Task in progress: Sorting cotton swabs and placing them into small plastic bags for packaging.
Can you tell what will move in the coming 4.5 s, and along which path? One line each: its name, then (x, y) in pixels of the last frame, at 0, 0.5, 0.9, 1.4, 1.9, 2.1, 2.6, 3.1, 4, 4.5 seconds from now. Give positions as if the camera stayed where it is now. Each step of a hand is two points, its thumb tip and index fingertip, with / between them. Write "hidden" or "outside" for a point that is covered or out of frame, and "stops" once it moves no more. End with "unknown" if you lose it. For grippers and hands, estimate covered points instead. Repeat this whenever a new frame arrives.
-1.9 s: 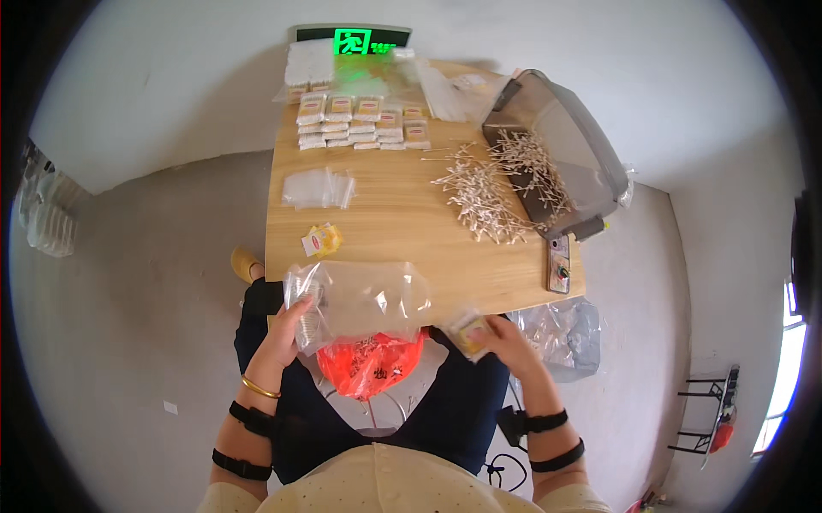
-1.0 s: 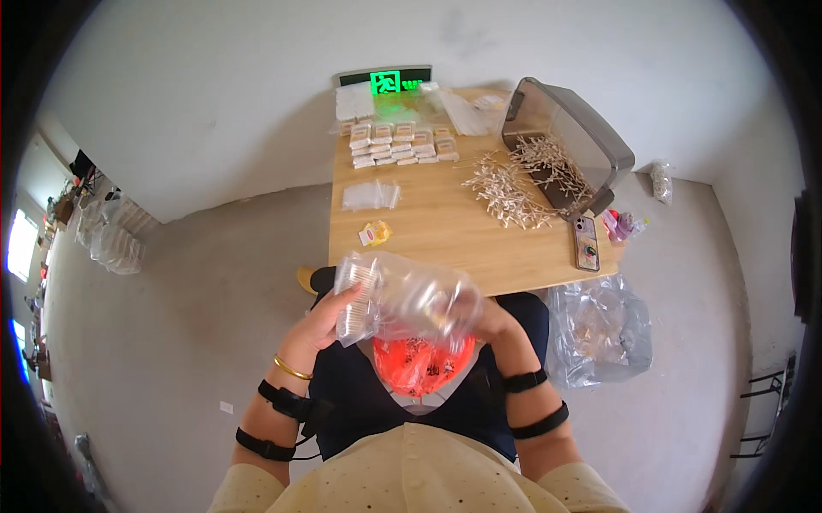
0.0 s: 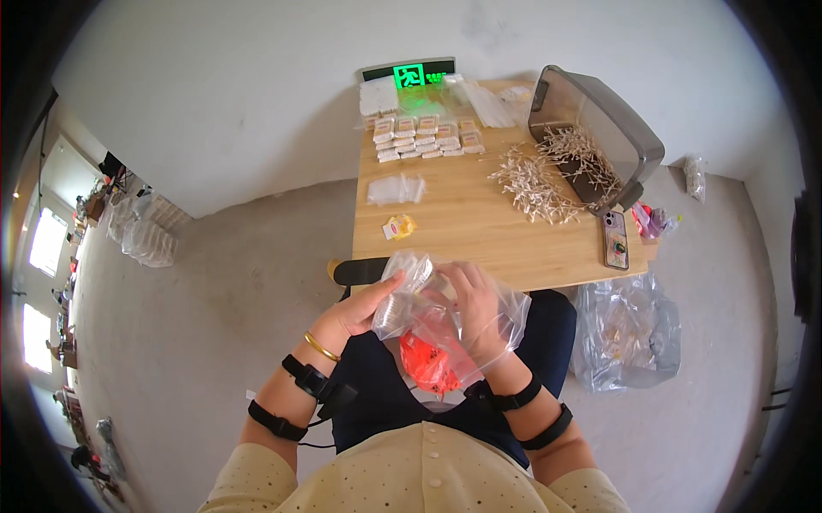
large clear zip bag: (447, 314) (450, 288) (449, 276) (448, 275) (449, 275) (449, 275) (453, 269) (452, 273) (457, 272) (449, 270)
bunch of cotton swab packets: (389, 308) (408, 290) (409, 274) hidden hidden hidden hidden hidden hidden hidden
bunch of cotton swab packets: (414, 273) (420, 260) (417, 258) (418, 261) (420, 259) (427, 257) hidden hidden hidden hidden
bunch of cotton swab packets: (471, 141) (471, 141) (471, 141) (471, 141) (471, 141) (471, 141) (471, 141) (469, 150) (514, 294) (467, 269)
left hand: (401, 272)/(421, 281) (423, 262)/(413, 251) (418, 253)/(398, 231) (431, 266)/(426, 226) (429, 270)/(434, 237) (429, 272)/(431, 240) (440, 275)/(432, 246) (443, 283)/(433, 252) (440, 271)/(432, 243) (439, 274)/(431, 245)
right hand: (429, 295)/(441, 268) (426, 288)/(430, 250) (424, 280)/(425, 250) (420, 279)/(422, 250) (427, 277)/(430, 251) (424, 275)/(425, 248) (520, 238)/(517, 250) (466, 150)/(488, 147) (515, 296)/(514, 298) (461, 274)/(470, 263)

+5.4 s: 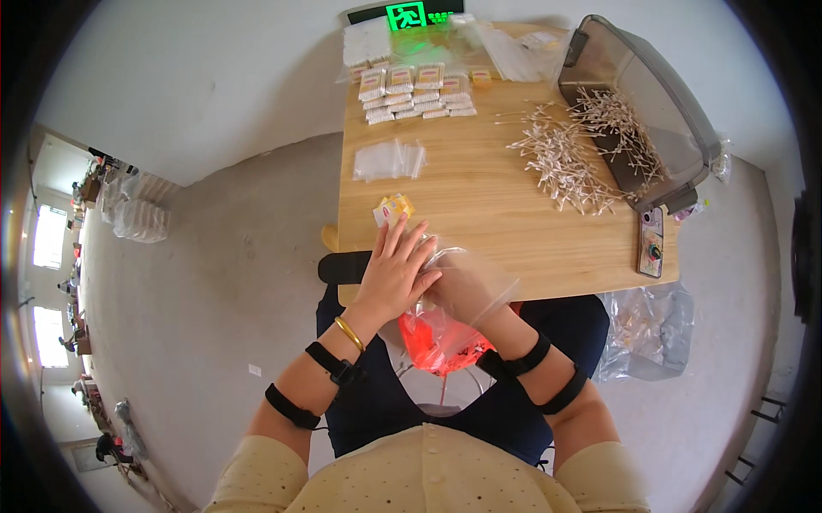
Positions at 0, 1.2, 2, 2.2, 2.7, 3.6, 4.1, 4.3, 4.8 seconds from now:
large clear zip bag: (447, 285) (433, 278) (420, 273) (417, 271) (426, 273) (444, 284) stops
bunch of cotton swab packets: (424, 267) (405, 246) (404, 245) (402, 245) (399, 253) (411, 258) (411, 258) (407, 258) (401, 257)
left hand: (438, 271)/(432, 241) (410, 282)/(394, 223) (429, 336)/(409, 316) (447, 343)/(430, 339) (369, 243)/(358, 218) (411, 277)/(410, 232) (410, 279)/(413, 235) stops
right hand: (426, 294)/(420, 279) (423, 276)/(409, 257) (406, 284)/(409, 258) (403, 283)/(410, 263) (407, 290)/(407, 281) (421, 298)/(413, 281) (424, 282)/(413, 261) (420, 284)/(410, 259) (418, 307)/(403, 290)

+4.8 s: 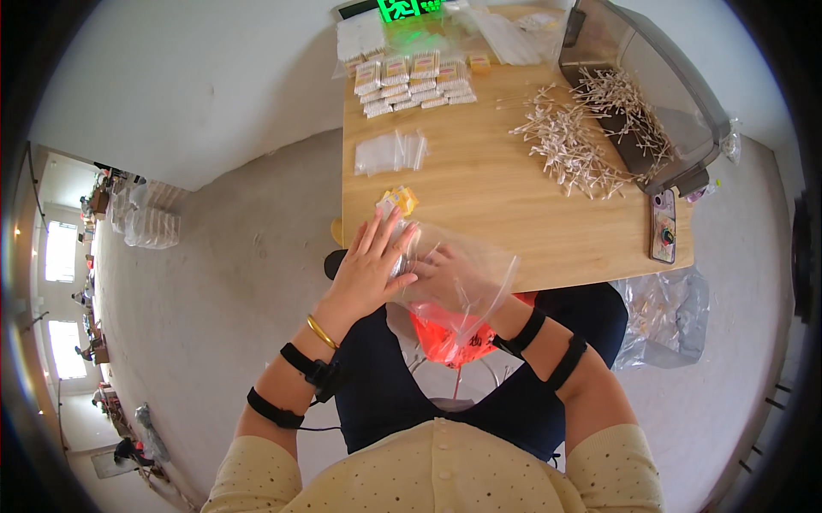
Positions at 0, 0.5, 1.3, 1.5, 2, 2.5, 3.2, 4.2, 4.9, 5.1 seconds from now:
bunch of cotton swab packets: (425, 67) (425, 67) (425, 67) (425, 67) (425, 67) (430, 69) (462, 73) (516, 324) (435, 255) (423, 248)
left hand: (415, 278)/(413, 226) (397, 265)/(405, 224) (397, 265)/(395, 220) (399, 265)/(410, 229) (405, 267)/(415, 234) (416, 278)/(419, 240) (419, 276)/(420, 238) (413, 269)/(415, 232) (414, 268)/(411, 225) (416, 272)/(413, 224)
right hand: (426, 300)/(410, 284) (424, 279)/(415, 262) (423, 277)/(412, 248) (436, 287)/(422, 259) (515, 161)/(516, 165) (430, 70)/(460, 55) (461, 71)/(480, 65) (515, 326)/(522, 306) (428, 257)/(436, 233) (424, 256)/(416, 232)

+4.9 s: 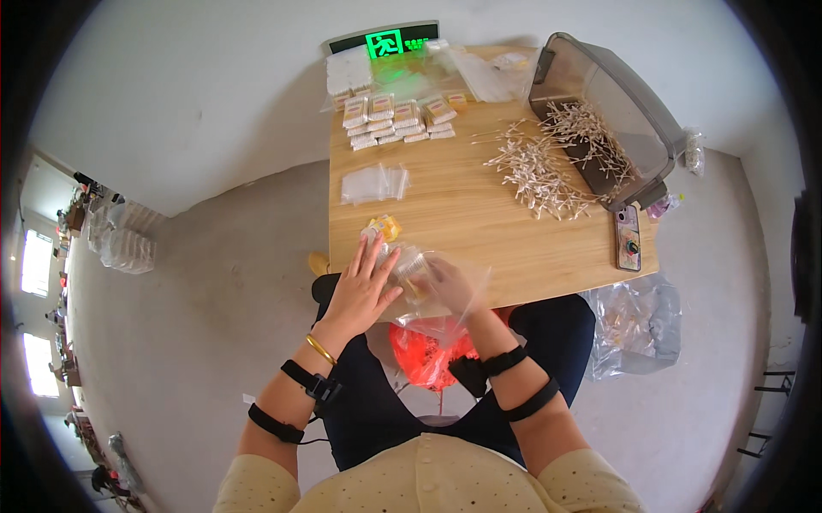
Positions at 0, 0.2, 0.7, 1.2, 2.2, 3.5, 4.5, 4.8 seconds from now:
bunch of cotton swab packets: (419, 278) (409, 270) (404, 267) (396, 265) (380, 262) hidden hidden hidden
bunch of cotton swab packets: (439, 110) (439, 110) (439, 110) (439, 110) (439, 110) (439, 110) (441, 113) (464, 122)
left hand: (400, 290)/(397, 250) (402, 294)/(399, 249) (402, 292)/(401, 250) (415, 264)/(414, 260) (389, 286)/(379, 228) (398, 289)/(407, 256) (410, 299)/(411, 259) (412, 294)/(412, 255)
right hand: (411, 280)/(418, 259) (410, 278)/(401, 257) (411, 285)/(415, 258) (407, 288)/(409, 264) (397, 290)/(398, 249) (421, 292)/(409, 287) (433, 117)/(453, 113) (465, 127)/(485, 127)

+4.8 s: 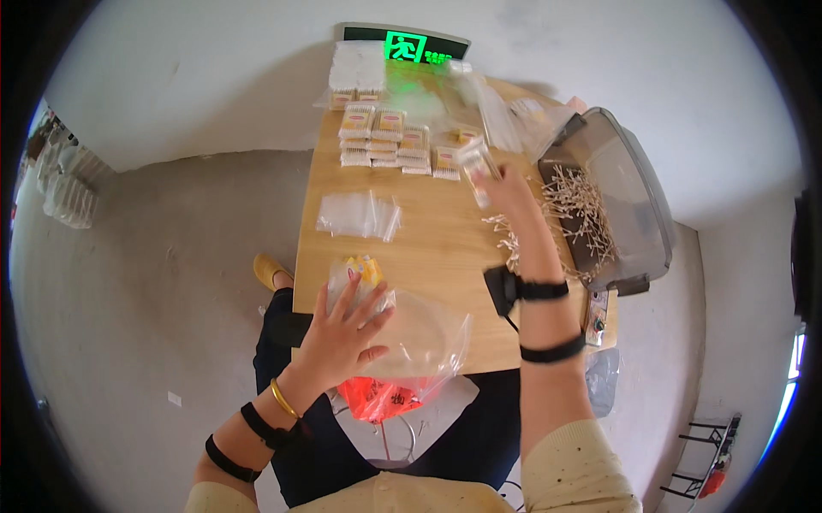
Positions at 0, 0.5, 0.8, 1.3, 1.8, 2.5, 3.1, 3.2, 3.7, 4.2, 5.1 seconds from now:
large clear zip bag: (403, 331) (393, 326) (393, 330) (390, 330) (388, 328) (372, 323) (391, 336) stops
bunch of cotton swab packets: (478, 172) (524, 320) (460, 367) (386, 344) (376, 331) (375, 326) (375, 322) (376, 321) (376, 318) (383, 322) (373, 317)
left hand: (384, 351)/(390, 310) (376, 340)/(382, 304) (374, 336)/(380, 303) (371, 336)/(383, 304) (376, 344)/(380, 305) (387, 337)/(400, 309) (372, 376)/(348, 311) (370, 373)/(350, 309) (365, 368)/(350, 309) (373, 375)/(373, 319) (379, 349)/(390, 312)
right hand: (472, 173)/(489, 176) (505, 324)/(518, 308) (448, 362)/(453, 344) (375, 343)/(379, 318) (367, 347)/(355, 314) (368, 337)/(358, 321) (386, 343)/(376, 317) (385, 342)/(379, 315) (377, 349)/(373, 327) stops

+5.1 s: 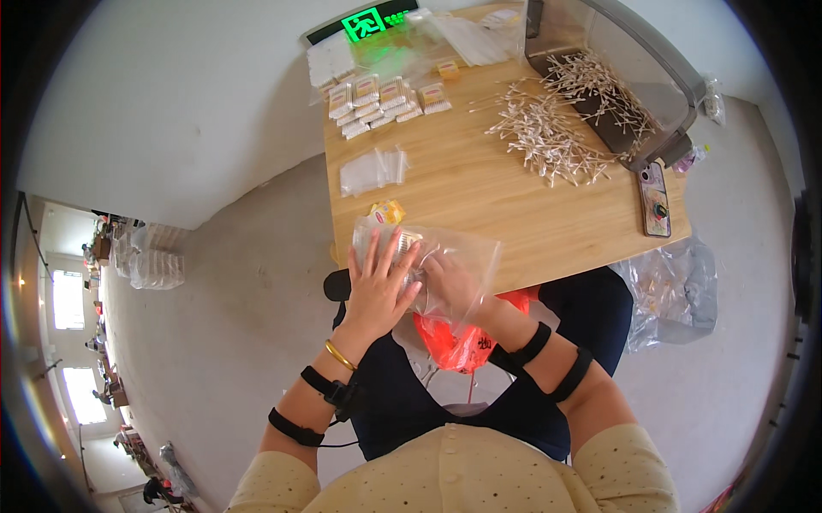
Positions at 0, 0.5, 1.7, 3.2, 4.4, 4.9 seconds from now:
bunch of cotton swab packets: (393, 92) (393, 92) (406, 101) (460, 271) (422, 252) (415, 252)
left hand: (417, 283)/(416, 245) (411, 285)/(418, 249) (439, 301)/(429, 261) (426, 283)/(419, 243) (423, 295)/(423, 247) (422, 281)/(411, 234)
right hand: (427, 291)/(417, 262) (422, 281)/(416, 263) (401, 89)/(415, 95) (455, 268)/(456, 262) (424, 263)/(419, 230) (430, 265)/(434, 234)

